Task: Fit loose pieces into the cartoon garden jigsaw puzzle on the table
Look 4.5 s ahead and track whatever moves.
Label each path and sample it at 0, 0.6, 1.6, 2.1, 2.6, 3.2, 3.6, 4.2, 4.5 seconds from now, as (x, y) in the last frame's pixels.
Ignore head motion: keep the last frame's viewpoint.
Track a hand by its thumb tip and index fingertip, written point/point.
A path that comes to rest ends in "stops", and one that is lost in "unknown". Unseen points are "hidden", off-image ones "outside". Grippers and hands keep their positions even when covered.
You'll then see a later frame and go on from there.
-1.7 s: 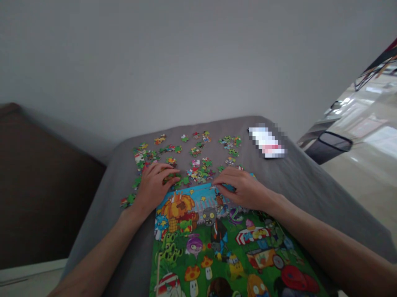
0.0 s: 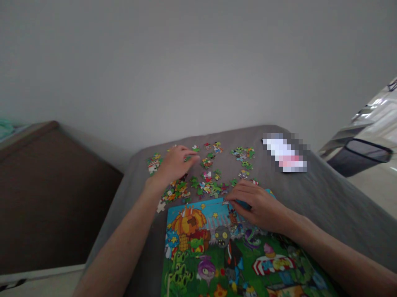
green patterned jigsaw piece: (210, 155) (210, 155) (210, 155) (210, 155) (210, 155) (210, 155) (210, 155) (254, 213) (283, 225)
left hand: (193, 158)/(193, 155) (196, 159)/(194, 159) (152, 166)/(155, 164) (160, 171)/(157, 168) (152, 181)/(148, 177) (180, 167)/(182, 166) (211, 156)/(209, 149) (253, 210)/(251, 214) (275, 229)/(283, 227)
right hand: (230, 199)/(224, 203) (233, 201)/(227, 204) (232, 204)/(225, 207) (232, 203)/(226, 207) (232, 204)/(225, 207) (233, 201)/(226, 205) (235, 198)/(228, 200) (248, 174)/(240, 175) (244, 177)/(237, 178)

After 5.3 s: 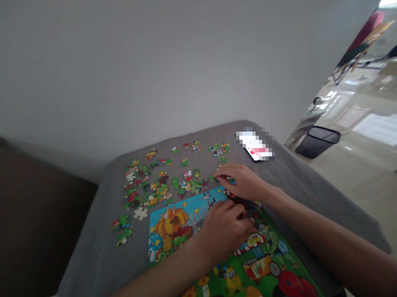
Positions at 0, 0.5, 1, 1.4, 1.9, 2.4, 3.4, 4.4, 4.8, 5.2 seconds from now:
orange and yellow jigsaw piece: (149, 155) (149, 155) (149, 155) (152, 156) (153, 156) (127, 168) hidden (124, 190) stops
left hand: (258, 233)/(250, 225) (245, 220)/(245, 213) (150, 158)/(146, 153) (159, 158)/(157, 153) (156, 155)/(153, 150) (126, 168)/(125, 163) unknown
right hand: (220, 177)/(213, 180) (219, 179)/(214, 181) (219, 180)/(213, 184) (219, 181)/(214, 184) (218, 183)/(214, 185) (218, 184)/(213, 188) (217, 188)/(213, 190) stops

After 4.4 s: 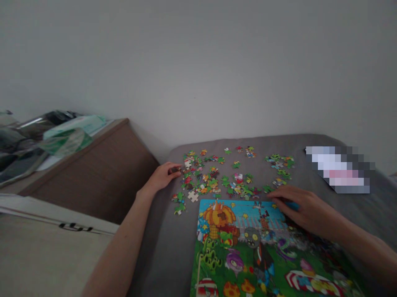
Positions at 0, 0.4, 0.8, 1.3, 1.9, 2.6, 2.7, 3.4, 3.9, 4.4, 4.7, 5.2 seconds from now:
orange and yellow jigsaw piece: (181, 170) (181, 170) (181, 170) (179, 169) (180, 164) (179, 162) (178, 162) (178, 164) (180, 170) (182, 175) (184, 179) (185, 180)
left hand: (181, 172)/(180, 167) (180, 171)/(179, 166) (180, 170)/(180, 166) (181, 169)/(181, 165) (180, 163)/(180, 158) (178, 160)/(179, 158) (177, 159)/(178, 158) (177, 163)/(177, 161) unknown

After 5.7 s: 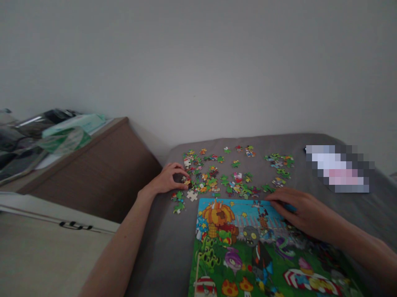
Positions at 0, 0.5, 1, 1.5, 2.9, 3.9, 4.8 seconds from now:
white and brown jigsaw piece: hidden hidden (192, 171) (190, 169) outside outside outside
left hand: (190, 188)/(188, 179) (191, 183)/(188, 177) (193, 173)/(193, 173) (189, 171)/(190, 170) outside outside outside
right hand: (272, 202)/(264, 204) (274, 202)/(265, 203) (276, 202)/(266, 202) (277, 203)/(269, 202) (279, 206)/(270, 203) (278, 209)/(267, 204) (276, 210)/(266, 207)

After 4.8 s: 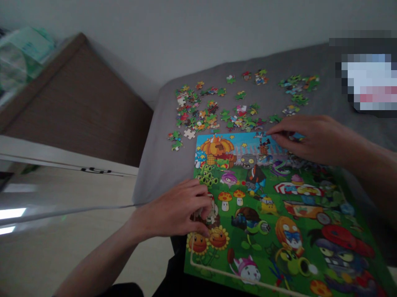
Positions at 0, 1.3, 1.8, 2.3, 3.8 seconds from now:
brown and cream jigsaw piece: hidden (182, 111) (190, 164) (200, 221) (201, 218)
left hand: (211, 239)/(201, 220) (182, 111)/(179, 109) (187, 163)/(188, 158) (198, 223)/(197, 226) (200, 217)/(192, 219)

